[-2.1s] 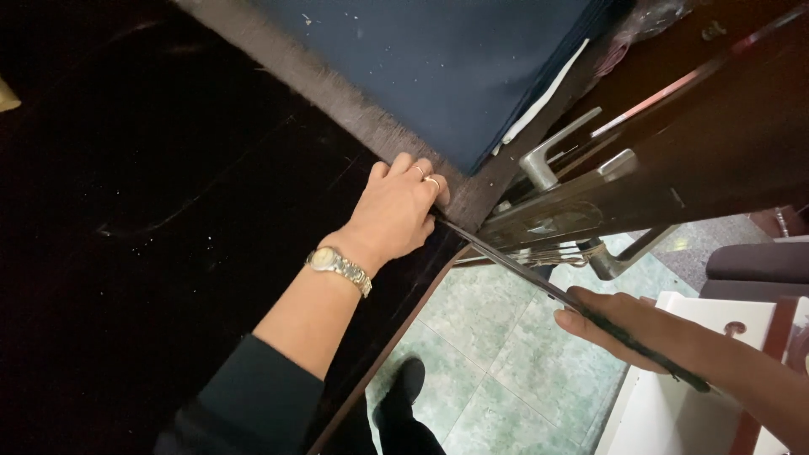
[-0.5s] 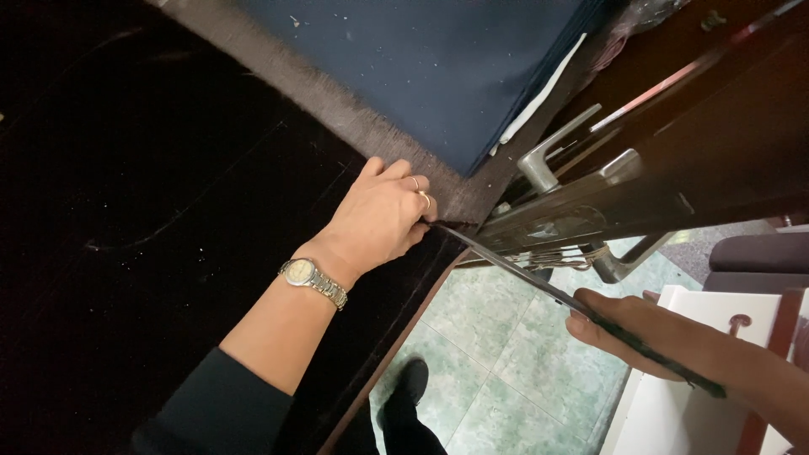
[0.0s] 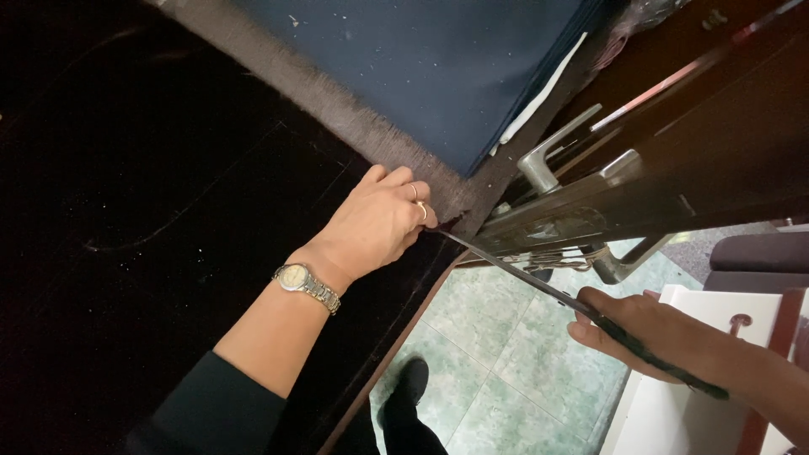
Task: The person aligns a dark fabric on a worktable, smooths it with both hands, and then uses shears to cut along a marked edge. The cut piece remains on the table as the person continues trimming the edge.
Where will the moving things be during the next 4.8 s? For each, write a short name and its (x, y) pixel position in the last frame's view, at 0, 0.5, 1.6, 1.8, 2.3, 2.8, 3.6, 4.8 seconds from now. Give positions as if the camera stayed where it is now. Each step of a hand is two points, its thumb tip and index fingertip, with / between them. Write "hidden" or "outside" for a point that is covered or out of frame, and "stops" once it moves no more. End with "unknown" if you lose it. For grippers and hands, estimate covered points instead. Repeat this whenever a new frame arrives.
green-handled tailor's shears: (578, 306) (580, 305) (574, 305) (572, 305) (568, 302) (570, 300) (553, 291) (549, 292)
left hand: (419, 225)/(424, 233) (414, 228)/(424, 237) (421, 231)/(420, 196) (430, 255)/(401, 196) (434, 266)/(397, 203) (434, 266)/(397, 203) (434, 263)/(393, 201) (436, 266)/(388, 203)
right hand: (575, 328)/(591, 329) (575, 329)/(595, 330) (607, 283)/(596, 302) (578, 330)/(576, 334) (557, 319)/(595, 335) (559, 309)/(594, 341) (538, 300)/(563, 328) (538, 303)/(538, 300)

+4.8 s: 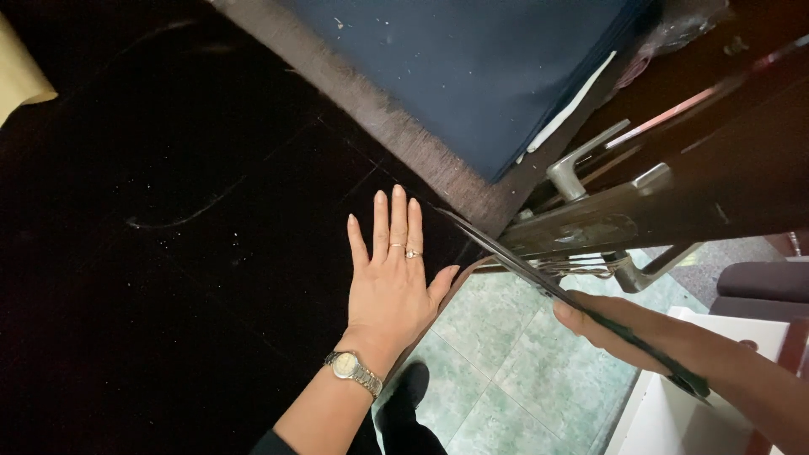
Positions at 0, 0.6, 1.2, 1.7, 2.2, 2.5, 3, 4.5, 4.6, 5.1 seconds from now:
green-handled tailor's shears: (565, 298) (542, 286) (530, 279) (527, 272) (519, 266) (515, 264) (518, 263) (485, 238) (484, 239) (485, 232)
right hand: (555, 308)/(553, 307) (523, 293)/(523, 302) (509, 284)/(518, 313) (504, 279)/(521, 306) (497, 271)/(521, 295) (496, 269)/(506, 293) (489, 262)/(506, 266) (452, 240)/(482, 256) (451, 238)/(482, 251) (458, 236)/(474, 247)

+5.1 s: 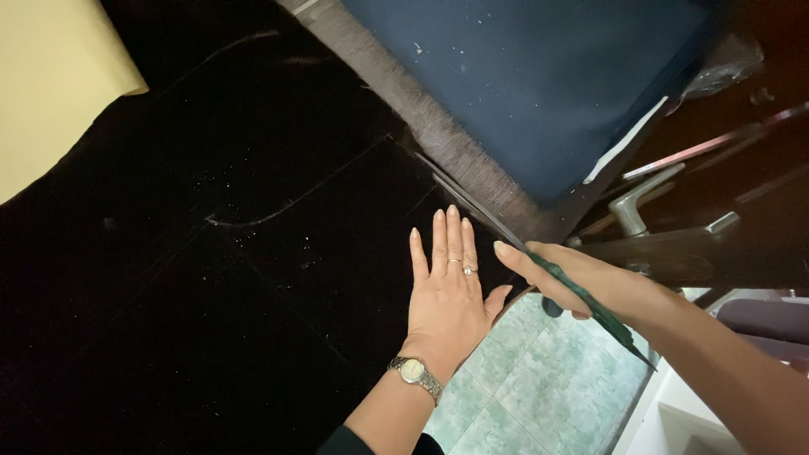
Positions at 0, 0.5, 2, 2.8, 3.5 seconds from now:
green-handled tailor's shears: (527, 253) (531, 258) (494, 226) stops
right hand: (504, 255)/(512, 266) (501, 250)/(535, 288) (461, 214)/(493, 250) (452, 211)/(488, 220) (454, 216)/(487, 251)

